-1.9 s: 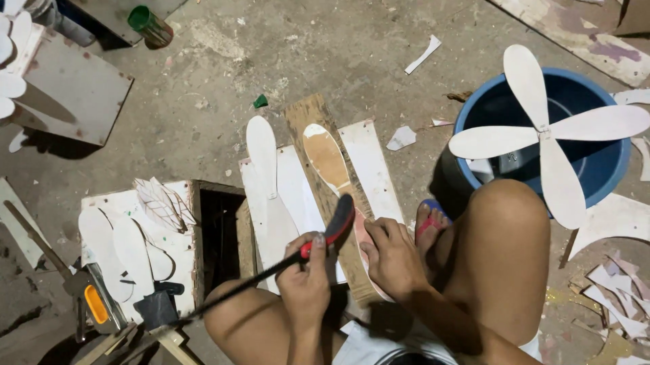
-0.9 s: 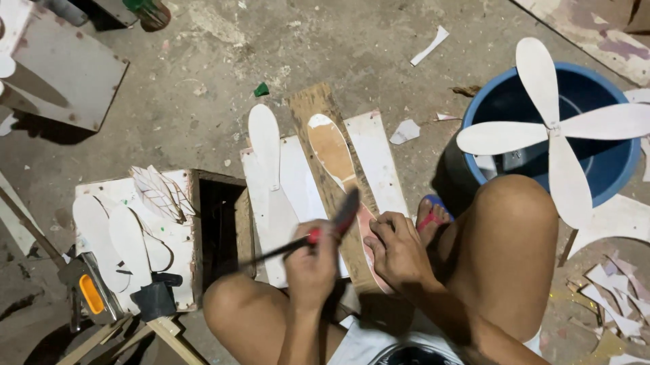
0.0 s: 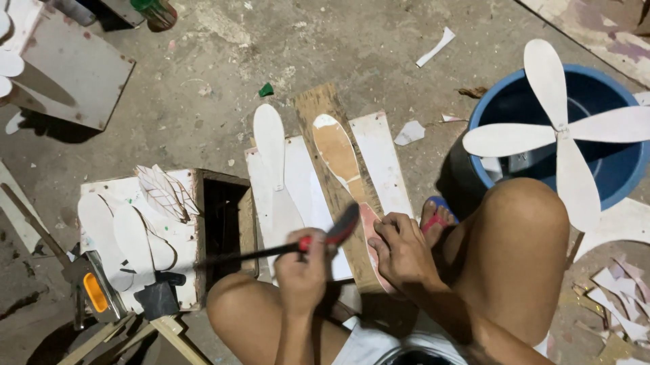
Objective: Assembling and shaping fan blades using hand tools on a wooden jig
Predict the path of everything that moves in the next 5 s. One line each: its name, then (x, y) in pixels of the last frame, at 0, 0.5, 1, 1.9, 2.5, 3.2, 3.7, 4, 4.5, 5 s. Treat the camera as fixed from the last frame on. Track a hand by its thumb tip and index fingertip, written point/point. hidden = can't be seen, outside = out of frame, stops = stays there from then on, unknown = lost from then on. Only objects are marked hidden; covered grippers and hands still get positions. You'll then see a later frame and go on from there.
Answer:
hand saw with red and black handle: (276, 250) (287, 257) (225, 312) (216, 347) (226, 293) (300, 197) (264, 190) (274, 209) (270, 218) (287, 248)
two-ended fan blade with pink and tan face: (360, 196) (360, 195) (358, 202) (376, 170) (358, 198) (360, 205) stops
left hand: (313, 233)/(317, 234) (323, 236)/(326, 234) (261, 279)/(264, 267) (199, 358)/(210, 354) (272, 262)/(274, 255) (324, 197)/(323, 202) (329, 187)/(328, 191) (324, 202)/(323, 204) (324, 211)/(324, 213) (330, 217)/(332, 213)
right hand: (373, 238)/(374, 227) (372, 238)/(373, 226) (368, 187)/(338, 180) (389, 169)/(385, 161) (354, 219)/(373, 198) (365, 246)/(373, 221) stops

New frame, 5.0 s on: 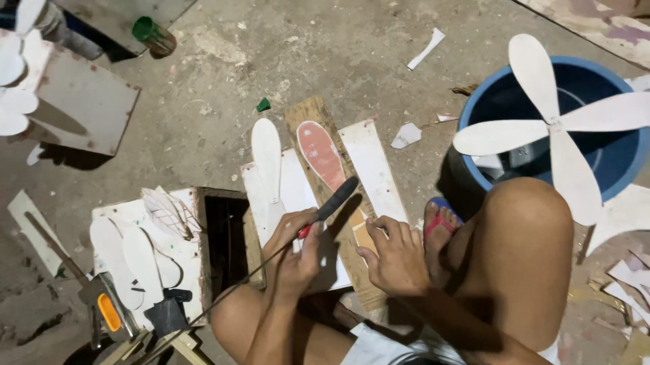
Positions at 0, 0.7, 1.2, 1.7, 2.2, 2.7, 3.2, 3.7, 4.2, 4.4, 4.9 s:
hand saw with red and black handle: (274, 254) (246, 260) (209, 305) (193, 327) (208, 310) (225, 274) (257, 244) (244, 237) (276, 251) (274, 251) (281, 248)
two-ended fan blade with pink and tan face: (353, 210) (352, 208) (347, 202) (364, 165) (351, 162) (336, 192) (336, 185) (338, 188) (342, 192) stops
left hand: (314, 222)/(316, 218) (284, 230)/(285, 227) (239, 268)/(243, 265) (215, 291)/(221, 288) (229, 274)/(239, 273) (265, 242)/(268, 240) (292, 215)/(291, 207) (283, 207)/(281, 206) (302, 216)/(302, 214) (305, 222)/(303, 218) (311, 218)/(310, 216)
right hand: (358, 247)/(366, 221) (360, 250)/(366, 221) (319, 176)/(346, 137) (376, 108)/(381, 111) (381, 219)/(369, 211) (358, 263)/(358, 247) (358, 237)/(358, 213) (356, 236)/(354, 211) (356, 236)/(354, 212) (355, 234)/(355, 212) (354, 231)/(358, 212)

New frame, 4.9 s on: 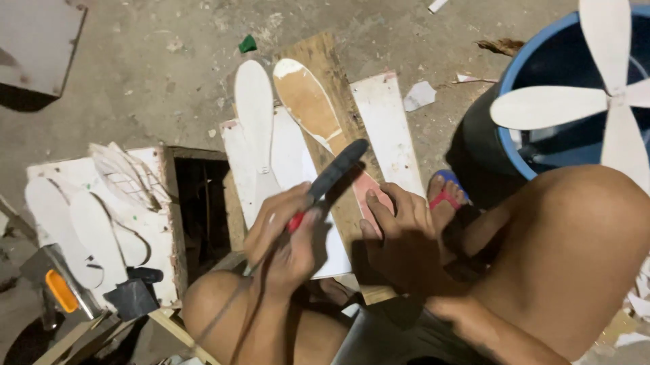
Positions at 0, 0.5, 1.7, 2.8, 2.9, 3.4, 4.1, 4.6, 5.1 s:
hand saw with red and black handle: (272, 249) (265, 258) (136, 299) (184, 278) (210, 268) (239, 264) (279, 275) (214, 273) (148, 303)
two-ended fan blade with pink and tan face: (352, 165) (349, 167) (354, 161) (350, 195) (349, 198) (352, 197) (356, 198) (351, 196) (350, 192)
left hand: (314, 209)/(313, 206) (308, 208)/(307, 209) (166, 253)/(169, 246) (240, 235)/(236, 229) (273, 231)/(268, 228) (304, 223)/(302, 224) (316, 239)/(314, 237) (269, 231)/(266, 231) (207, 252)/(206, 248)
right hand: (362, 219)/(366, 194) (358, 219)/(366, 194) (350, 139)/(327, 147) (353, 204)/(358, 184) (356, 218)/(367, 187) (360, 240)/(364, 214) (362, 240)/(366, 212) (363, 243)/(366, 215) (340, 200)/(352, 179)

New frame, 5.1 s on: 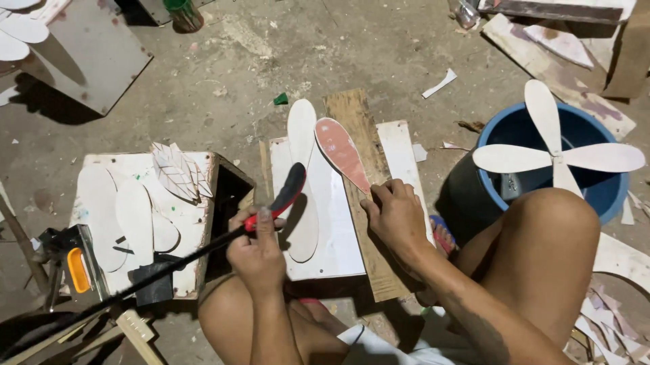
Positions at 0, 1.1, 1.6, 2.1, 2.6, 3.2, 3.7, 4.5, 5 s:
hand saw with red and black handle: (215, 244) (328, 228) (216, 237) (203, 245) (217, 232) (227, 225) (233, 223) (348, 257) (371, 250)
two-ended fan blade with pink and tan face: (372, 199) (375, 195) (377, 196) (383, 197) (381, 202) (380, 201) (379, 204) (388, 206) (389, 202)
left hand: (272, 209)/(267, 210) (356, 201)/(354, 200) (262, 203)/(262, 203) (245, 213)/(245, 211) (259, 204)/(258, 206) (270, 198)/(268, 200) (280, 194)/(278, 197) (383, 228)/(380, 227) (390, 227)/(390, 216)
right hand: (364, 204)/(374, 189) (370, 202)/(374, 197) (372, 199)/(380, 193) (386, 190)/(389, 203) (381, 216)/(388, 202) (378, 218)/(382, 198) (376, 219)/(381, 201) (395, 230)/(398, 216) (395, 233)/(396, 217)

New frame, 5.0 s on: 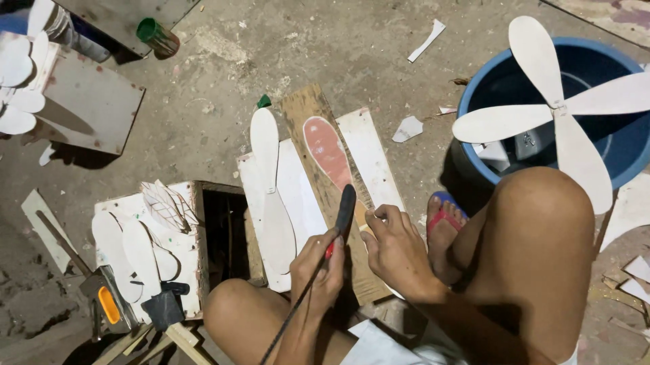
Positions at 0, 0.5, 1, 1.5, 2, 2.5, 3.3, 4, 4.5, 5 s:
hand saw with red and black handle: (317, 272) (309, 286) (300, 293) (278, 317) (218, 328) (262, 310) (236, 356) outside (121, 263) (92, 247)
two-ended fan blade with pink and tan face: (356, 204) (358, 203) (350, 208) (349, 207) (344, 212) (356, 201) (359, 203) (371, 190) (379, 182) (380, 188)
left hand: (336, 244)/(336, 231) (332, 246)/(331, 235) (316, 255)/(315, 241) (284, 281)/(285, 265) (223, 308)/(243, 298) (275, 281)/(274, 267) (272, 290)/(275, 288) outside (107, 286)/(87, 276) (89, 265)/(90, 257)
right hand: (366, 236)/(366, 218) (366, 237)/(366, 218) (359, 237)/(361, 216) (341, 227)/(346, 195) (339, 227)/(346, 211) (362, 214)/(356, 201) (362, 218)/(351, 198) unknown

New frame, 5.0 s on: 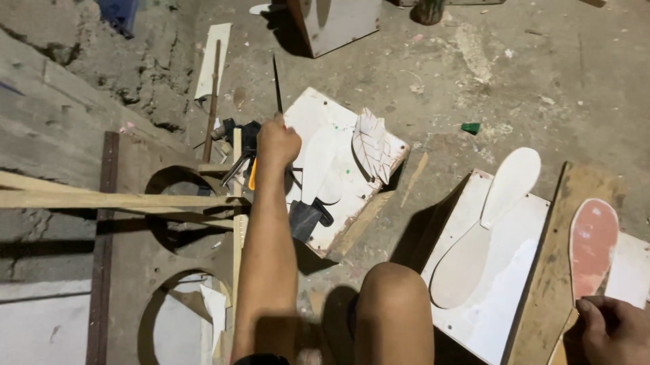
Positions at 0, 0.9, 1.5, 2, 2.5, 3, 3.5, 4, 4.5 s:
hand saw with red and black handle: (280, 114) (290, 155) stops
two-ended fan blade with pink and tan face: (576, 312) (575, 309) (572, 311) (590, 320) (588, 315) (594, 314) (592, 313) (593, 317) (602, 321)
black sandpaper roll: (322, 212) (322, 212) (345, 216) (368, 266) (598, 308) (576, 299) (600, 316) (634, 317) (634, 323)
left hand: (288, 131)/(288, 123) (317, 213)/(330, 196) (349, 229)/(355, 209) (381, 279)/(347, 239) (563, 330)/(588, 300) (526, 317)/(575, 300) (547, 327)/(602, 321) (591, 339)/(627, 320) (636, 325)/(637, 318)
right hand: (584, 300)/(583, 305) (583, 298)/(588, 298) (580, 303)/(580, 300) (579, 332)/(599, 313) (571, 339)/(581, 330) (575, 338)/(591, 333) (579, 343)/(589, 336) (584, 344)/(590, 335) (591, 350)/(599, 334)

